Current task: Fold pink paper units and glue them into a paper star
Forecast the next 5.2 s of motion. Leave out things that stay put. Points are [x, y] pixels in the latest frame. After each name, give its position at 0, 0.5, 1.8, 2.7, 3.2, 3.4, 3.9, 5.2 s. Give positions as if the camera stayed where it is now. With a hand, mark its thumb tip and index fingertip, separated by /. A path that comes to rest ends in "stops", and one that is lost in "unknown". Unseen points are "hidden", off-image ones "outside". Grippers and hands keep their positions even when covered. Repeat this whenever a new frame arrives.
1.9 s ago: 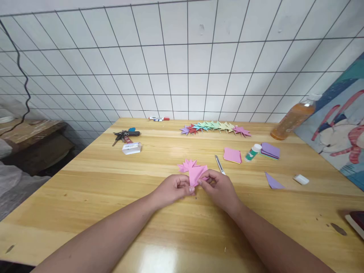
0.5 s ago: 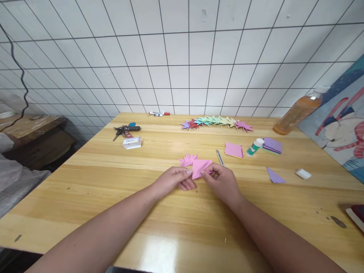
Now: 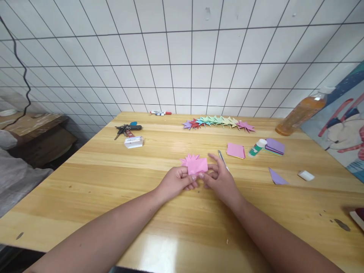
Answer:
pink folded paper sheet: [198, 166] [199, 170] [197, 172] [198, 172] [201, 169] [205, 179] [206, 173] [203, 183]
left hand: [200, 177]/[200, 179] [201, 178]/[199, 184] [201, 180]/[200, 187] [201, 180]/[198, 186] [198, 177]/[197, 183] [200, 185]/[197, 192] [199, 181]/[199, 183] [197, 181]/[197, 186]
right hand: [201, 175]/[206, 156] [200, 173]/[203, 178] [198, 176]/[205, 180] [200, 178]/[205, 180] [204, 172]/[211, 178] [205, 180]/[205, 164] [205, 176]/[206, 168] [204, 180]/[199, 180]

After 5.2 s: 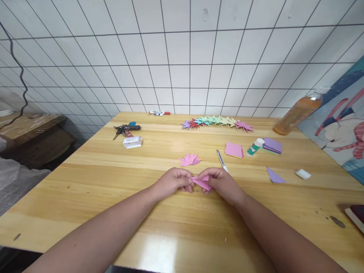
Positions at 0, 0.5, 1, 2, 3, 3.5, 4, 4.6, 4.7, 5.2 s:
pink folded paper sheet: [201, 183] [201, 183] [201, 183] [202, 183] [201, 189] [201, 189] [199, 171] [196, 183] stops
left hand: [195, 180]/[195, 186] [195, 179]/[194, 184] [195, 178]/[195, 184] [196, 181]/[193, 187] [194, 184]/[194, 189] [194, 183]/[193, 188] [193, 172]/[191, 176] [196, 179]/[194, 179] [196, 178]/[192, 179] [196, 177]/[192, 175]
right hand: [202, 179]/[197, 179] [203, 182]/[199, 180] [203, 181]/[201, 182] [208, 181]/[203, 180] [200, 182]/[201, 186] [202, 182]/[205, 187] [198, 178]/[200, 171] [198, 179]/[203, 179] [198, 177]/[202, 177] [197, 178]/[199, 179]

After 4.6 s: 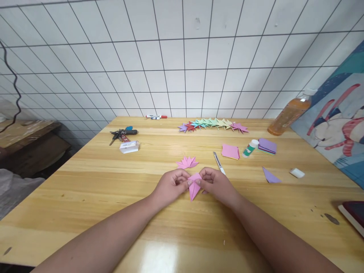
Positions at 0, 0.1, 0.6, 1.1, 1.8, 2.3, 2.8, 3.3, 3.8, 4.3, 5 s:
left hand: [194, 182]/[191, 182] [194, 181]/[190, 182] [194, 180]/[190, 179] [192, 181]/[190, 180] [196, 180]/[192, 187] [194, 178]/[195, 190] [195, 183]/[191, 189] [194, 181]/[191, 188] [195, 182]/[192, 190] [196, 184]/[194, 187] [192, 178]/[195, 187]
right hand: [196, 182]/[200, 182] [195, 180]/[199, 180] [194, 181]/[196, 182] [197, 180]/[197, 179] [197, 181]/[197, 180] [197, 182]/[197, 182] [197, 181]/[195, 177] [196, 181]/[196, 183] [196, 182]/[198, 184] [197, 178]/[197, 175] [200, 182]/[197, 183]

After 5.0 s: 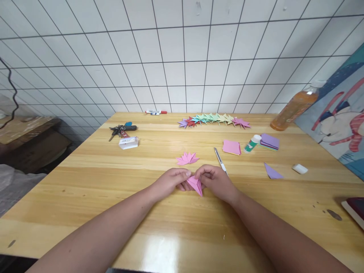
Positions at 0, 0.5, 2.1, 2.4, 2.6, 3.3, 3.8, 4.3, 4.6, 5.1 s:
pink folded paper sheet: [195, 184] [196, 182] [195, 181] [196, 183] [195, 183] [196, 182] [193, 174] [197, 182] [199, 184] [201, 172]
left hand: [192, 173]/[195, 183] [193, 176]/[192, 184] [196, 184]/[196, 184] [196, 179]/[196, 184] [194, 174]/[195, 185] [195, 173]/[193, 186] [192, 171]/[192, 177] [196, 178]/[193, 186] [199, 183]/[194, 191] [195, 179]/[194, 189]
right hand: [200, 178]/[197, 179] [200, 171]/[195, 168] [194, 177]/[197, 178] [195, 177]/[197, 179] [195, 176]/[197, 178] [198, 172]/[199, 177] [195, 179]/[197, 182] [194, 175]/[195, 177] [197, 174]/[199, 179] [203, 164]/[203, 169]

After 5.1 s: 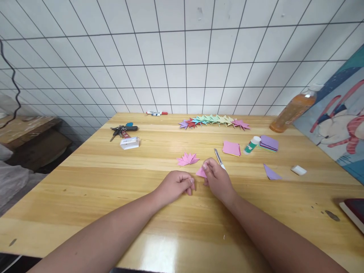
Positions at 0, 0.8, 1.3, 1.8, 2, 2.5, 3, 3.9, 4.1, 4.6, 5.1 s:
pink folded paper sheet: [202, 173] [200, 172] [198, 176] [198, 182] [198, 184] [195, 177] [195, 173] [196, 174] [196, 177] [198, 181] [197, 180]
left hand: [195, 180]/[195, 189] [198, 180]/[199, 183] [196, 175]/[195, 180] [196, 177]/[195, 182] [196, 180]/[196, 186] [192, 172]/[193, 181] [193, 171]/[195, 180] [194, 177]/[195, 179] [193, 178]/[193, 178] [192, 181]/[195, 178] [194, 175]/[193, 183]
right hand: [204, 165]/[204, 170] [203, 165]/[203, 168] [199, 168]/[201, 172] [197, 174]/[197, 174] [198, 174]/[197, 176] [197, 175]/[196, 175] [201, 173]/[197, 166] [204, 177]/[195, 166] [201, 175]/[197, 176] [203, 172]/[201, 173] [203, 168]/[198, 162]

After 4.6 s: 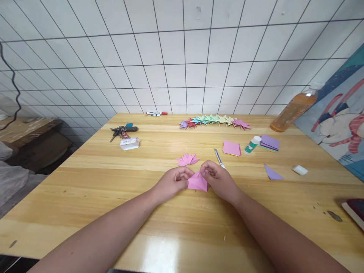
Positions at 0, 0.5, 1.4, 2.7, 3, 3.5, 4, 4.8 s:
left hand: [192, 181]/[195, 178] [193, 175]/[193, 184] [190, 183]/[196, 177] [194, 177]/[193, 183] [194, 178]/[194, 182] [194, 173]/[194, 182] [194, 178]/[194, 181] [196, 178]/[194, 183]
right hand: [202, 173]/[201, 174] [203, 168]/[198, 163] [197, 176]/[198, 176] [196, 177]/[193, 175] [198, 177]/[194, 178] [199, 178]/[193, 180] [200, 177]/[194, 181] [197, 176]/[196, 181]

